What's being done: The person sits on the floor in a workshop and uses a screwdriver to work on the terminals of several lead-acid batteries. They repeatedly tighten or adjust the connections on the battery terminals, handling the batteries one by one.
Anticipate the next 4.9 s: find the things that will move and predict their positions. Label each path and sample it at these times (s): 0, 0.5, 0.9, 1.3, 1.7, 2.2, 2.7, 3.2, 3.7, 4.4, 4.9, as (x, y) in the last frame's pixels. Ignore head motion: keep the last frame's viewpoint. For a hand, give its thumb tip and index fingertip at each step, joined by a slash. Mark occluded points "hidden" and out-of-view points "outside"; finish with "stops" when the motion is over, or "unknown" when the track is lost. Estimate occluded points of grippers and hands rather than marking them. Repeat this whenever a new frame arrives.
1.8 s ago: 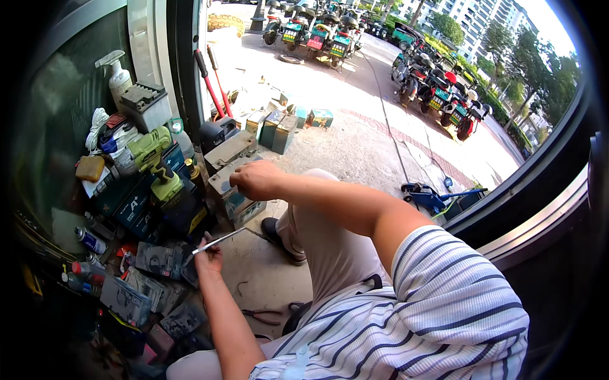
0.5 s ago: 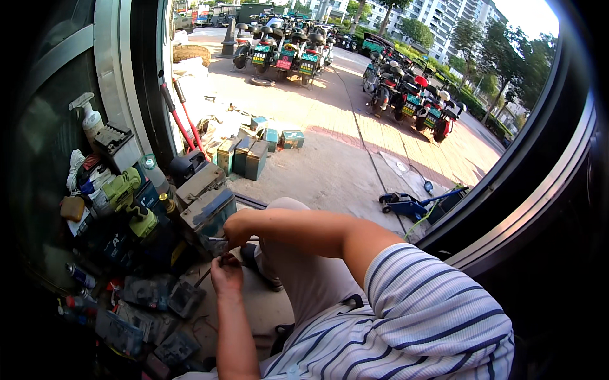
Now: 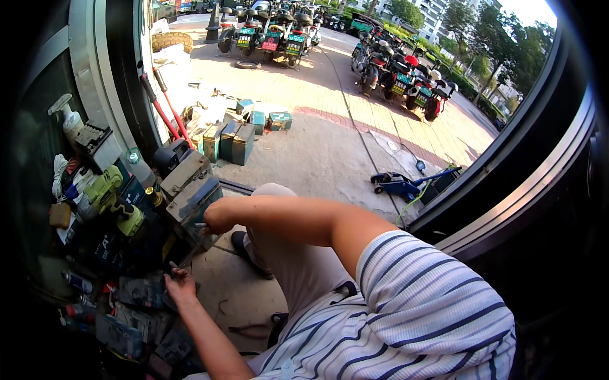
metal T-handle wrench: (193, 250) (205, 256) (206, 258) (211, 256) (214, 257) (218, 255) (222, 251) (216, 240) (216, 241) (217, 241) (230, 251)
left hand: (164, 272)/(171, 261) (186, 281)/(189, 279) (194, 286)/(195, 282) (197, 289)/(201, 281) (200, 286)/(204, 283) (209, 277)/(211, 274) (217, 269)/(219, 266) (212, 265)/(214, 262) (220, 264)/(223, 260) (222, 264)/(225, 260) (227, 266)/(230, 261)
right hand: (205, 235)/(219, 228) (211, 235)/(217, 230) (212, 234)/(217, 230) (218, 231)/(224, 228) (220, 229)/(226, 228) (222, 235)/(226, 231) (230, 234)/(229, 232) (226, 234)/(226, 233) (232, 232)/(232, 231) (236, 234)/(235, 232) (236, 235)/(238, 233)

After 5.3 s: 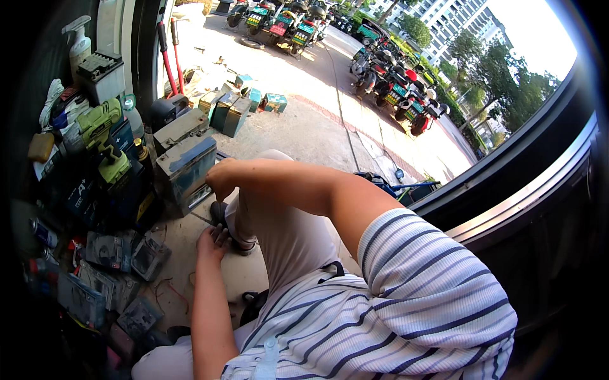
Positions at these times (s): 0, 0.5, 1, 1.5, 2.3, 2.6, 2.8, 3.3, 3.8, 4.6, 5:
metal T-handle wrench: (213, 201) (186, 224) (179, 221) (178, 221) (154, 226) (156, 224) (157, 228) (161, 238) (168, 238) (150, 239) (161, 235)
left hand: (209, 228)/(214, 226) (176, 227)/(175, 219) (174, 226)/(173, 218) (173, 229)/(173, 220) (157, 234)/(157, 226) (159, 236)/(160, 227) (161, 239)/(162, 228) (151, 272)/(162, 266) (148, 267)/(161, 267) (151, 226)/(149, 224) (153, 227)/(150, 224)
right hand: (221, 197)/(221, 192) (186, 229)/(186, 224) (180, 228)/(184, 219) (174, 229)/(179, 223) (152, 225)/(155, 215) (152, 220)/(150, 215) (153, 222)/(150, 222) (155, 225)/(153, 225) (166, 223)/(160, 228) (131, 214)/(124, 206) (133, 214)/(117, 176)

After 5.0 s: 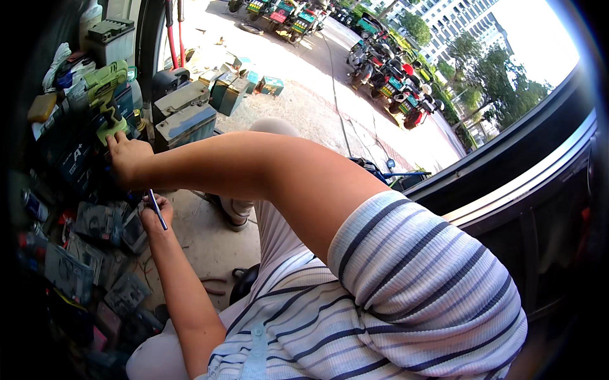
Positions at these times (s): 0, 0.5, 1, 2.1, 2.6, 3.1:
metal T-handle wrench: (154, 203) (151, 193) (158, 176) (145, 184) (121, 199) (143, 173)
left hand: (146, 198)/(144, 194) (146, 195)/(141, 193) (149, 188)/(151, 182) (145, 184)/(148, 184) (135, 191)/(138, 184) (142, 184)/(154, 176)
right hand: (128, 177)/(116, 138) (140, 154)/(143, 137) (151, 227)/(144, 218) (172, 209)/(175, 203) (133, 215)/(125, 198) (161, 211)/(166, 207)

